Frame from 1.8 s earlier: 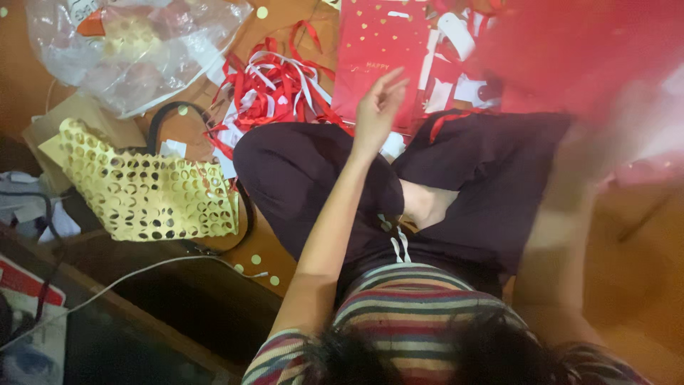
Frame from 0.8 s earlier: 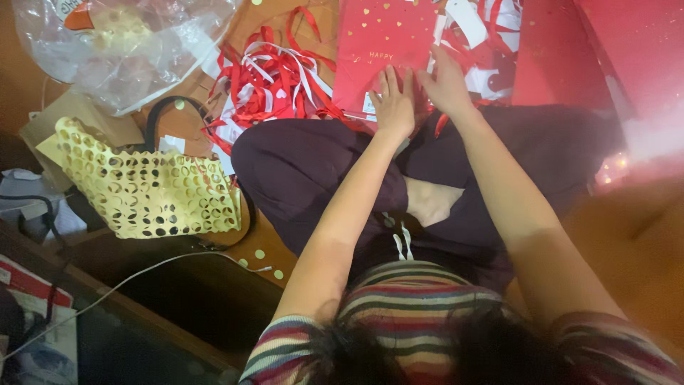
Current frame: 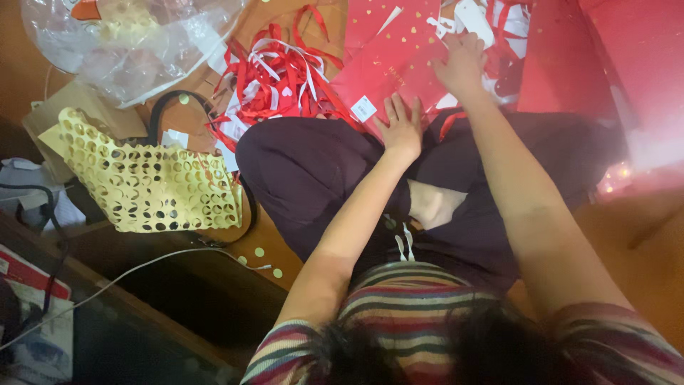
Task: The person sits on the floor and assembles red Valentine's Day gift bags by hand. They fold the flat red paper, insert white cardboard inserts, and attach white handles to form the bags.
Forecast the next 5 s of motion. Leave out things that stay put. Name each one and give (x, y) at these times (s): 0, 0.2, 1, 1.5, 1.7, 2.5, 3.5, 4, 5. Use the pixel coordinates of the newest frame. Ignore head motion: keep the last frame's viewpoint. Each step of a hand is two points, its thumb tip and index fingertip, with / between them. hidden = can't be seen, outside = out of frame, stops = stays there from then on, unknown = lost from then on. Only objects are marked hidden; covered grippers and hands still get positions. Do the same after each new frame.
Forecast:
red Happy Valentine's Day gift bag: (395, 62) (396, 53) (387, 34) (418, 41) (396, 62) (400, 73) (441, 80) (416, 59) (426, 108)
left hand: (420, 128)/(415, 96) (421, 124)/(417, 87) (428, 117)/(421, 75) (421, 83)/(419, 60) (414, 99)/(406, 79) (407, 97)/(409, 90) (458, 142)/(468, 122) (427, 109)/(438, 89) (410, 103)/(420, 78)
right hand: (433, 64)/(445, 40) (430, 42)/(435, 27) (423, 7)/outside (423, 84)/(429, 66) (401, 116)/(396, 121) (408, 120)/(407, 131) (412, 119)/(409, 109) (419, 139)/(420, 133) (472, 81)/(500, 45)

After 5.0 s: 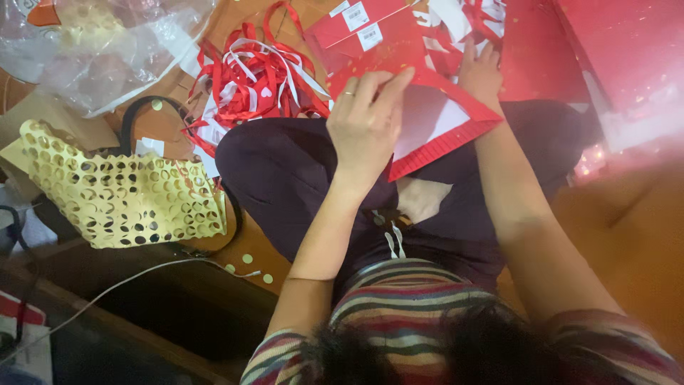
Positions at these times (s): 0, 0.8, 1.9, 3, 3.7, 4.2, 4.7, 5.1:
red Happy Valentine's Day gift bag: (417, 102) (422, 105) (390, 89) (389, 86) (384, 93) (388, 88) (400, 98) (378, 102)
white cardboard insert: hidden hidden hidden (438, 33) (475, 40) (504, 52) (417, 52) (369, 115)
left hand: (397, 98)/(406, 72) (445, 110)/(462, 73) (427, 122)/(439, 98) (407, 138)/(426, 117) (407, 137)/(425, 119) (408, 134)/(428, 118) (401, 151)/(411, 131) (405, 161)/(407, 155)
right hand: (449, 75)/(473, 39) (432, 84)/(435, 51) (446, 65)/(462, 46) (442, 62)/(457, 58) (494, 37)/(506, 26) (520, 46)/(535, 24) (442, 65)/(442, 54) (413, 121)/(413, 113)

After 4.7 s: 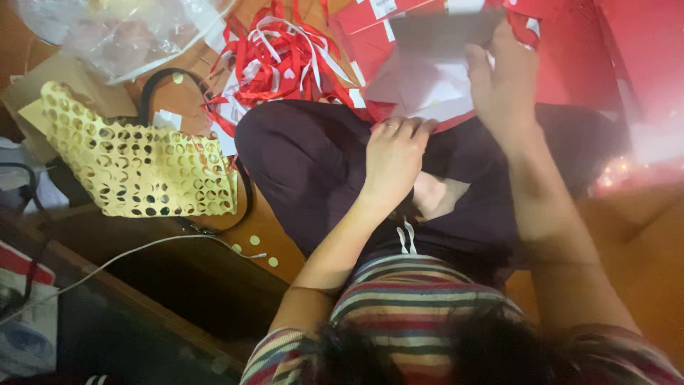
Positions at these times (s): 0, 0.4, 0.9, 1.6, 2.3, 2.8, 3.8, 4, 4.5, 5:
red Happy Valentine's Day gift bag: (422, 86) (399, 89) (436, 83) (439, 101) (429, 110) (431, 106) (448, 106) (449, 108) (455, 104) (455, 103)
white cardboard insert: (444, 37) (388, 103) (416, 98) hidden hidden hidden hidden hidden hidden hidden
left hand: (419, 142)/(431, 121) (422, 152)/(425, 146) (435, 164)/(441, 151) (443, 173)/(451, 156) (443, 178)/(443, 176) (439, 163)/(450, 139) (403, 153)/(399, 95) (402, 152)/(390, 94) (402, 143)/(399, 84) (404, 143)/(402, 85)
right hand: (469, 52)/(470, 40) (433, 111)/(434, 103) (442, 104)/(442, 102) (415, 122)/(426, 118) (410, 124)/(417, 125) (399, 125)/(404, 97) (416, 106)/(404, 75) (419, 96)/(410, 74) (413, 82)/(409, 70) (392, 105)/(395, 86)

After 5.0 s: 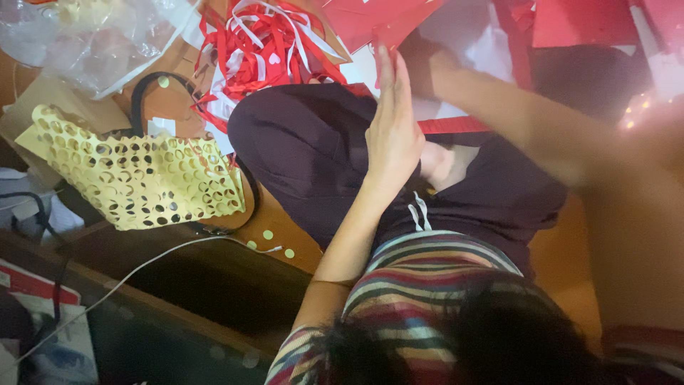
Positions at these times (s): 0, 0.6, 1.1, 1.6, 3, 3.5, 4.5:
red Happy Valentine's Day gift bag: (460, 64) (442, 74) (472, 51) (413, 31) (438, 52) (437, 17) (428, 19)
left hand: (405, 118)/(396, 53) (398, 93)/(378, 29) (385, 54)/(380, 1) (455, 27)/(420, 40) (435, 47)/(430, 4) (357, 70)/(341, 3) (386, 46)/(378, 25)
right hand: (390, 74)/(390, 52) (454, 68)/(446, 40) (541, 44)/outside (442, 65)/(453, 25) (394, 137)/(460, 44) (452, 48)/(474, 7) (449, 35)/(455, 5)

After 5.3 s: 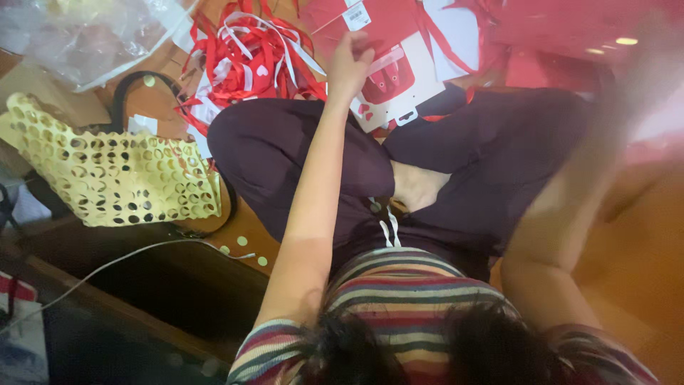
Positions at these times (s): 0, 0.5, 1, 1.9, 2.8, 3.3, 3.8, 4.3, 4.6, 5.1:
red Happy Valentine's Day gift bag: (588, 37) (617, 47) stops
white and red Packed with Love gift bag: (393, 81) (395, 78) (393, 74) (406, 104) (400, 65) (392, 86) (368, 88) (332, 108) (297, 111) (318, 98)
white cardboard insert: (454, 41) (454, 41) (454, 41) (454, 41) (462, 30) (469, 26) (509, 14) (381, 55) (393, 29) (388, 72)
left hand: (375, 48)/(369, 30) (391, 103)/(393, 60) (383, 105)/(395, 69) (401, 122)/(413, 99) (371, 100)/(386, 78) (364, 94)/(367, 75) (366, 92)/(365, 72) (320, 90)/(315, 41) (323, 101)/(312, 41) (325, 112)/(299, 51)
right hand: (591, 43)/(635, 8) (476, 55)/(484, 31) (424, 78)/(421, 71) (387, 118)/(389, 109) (448, 52)/(468, 26) (449, 45)/(482, 18) (534, 37)/(540, 22) (438, 61)/(442, 57) (441, 64)/(445, 58) (424, 44)/(429, 45)

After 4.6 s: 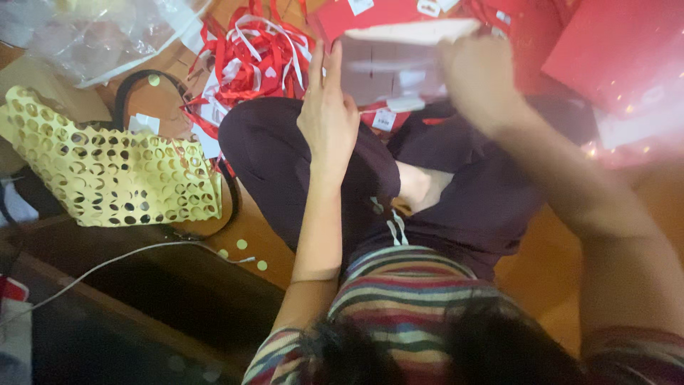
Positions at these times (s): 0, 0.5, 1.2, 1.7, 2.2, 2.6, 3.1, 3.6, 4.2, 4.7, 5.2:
white and red Packed with Love gift bag: (398, 66) (404, 75) (416, 49) (399, 51) (416, 70) (403, 55) (404, 28) (437, 43) (402, 34) (392, 37) (395, 42)
white cardboard insert: (406, 34) (396, 77) hidden hidden hidden hidden hidden hidden hidden hidden hidden
left hand: (340, 101)/(334, 42) (342, 112)/(323, 50) (412, 111)/(405, 65) (394, 114)/(400, 92) (407, 121)/(408, 123) (405, 100)/(408, 95) (380, 69)/(323, 31) (410, 53)/(389, 24) (378, 40)/(366, 40) (341, 25)/(351, 34) (342, 26)/(357, 30)
right hand: (451, 68)/(455, 61) (430, 51)/(434, 52) (391, 73)/(387, 60) (385, 56)/(376, 34) (382, 74)/(380, 59) (483, 35)/(473, 38) (450, 58)/outside (462, 44)/(478, 11) (438, 53)/(452, 28) (476, 39)/(469, 15) (450, 62)/(452, 42)

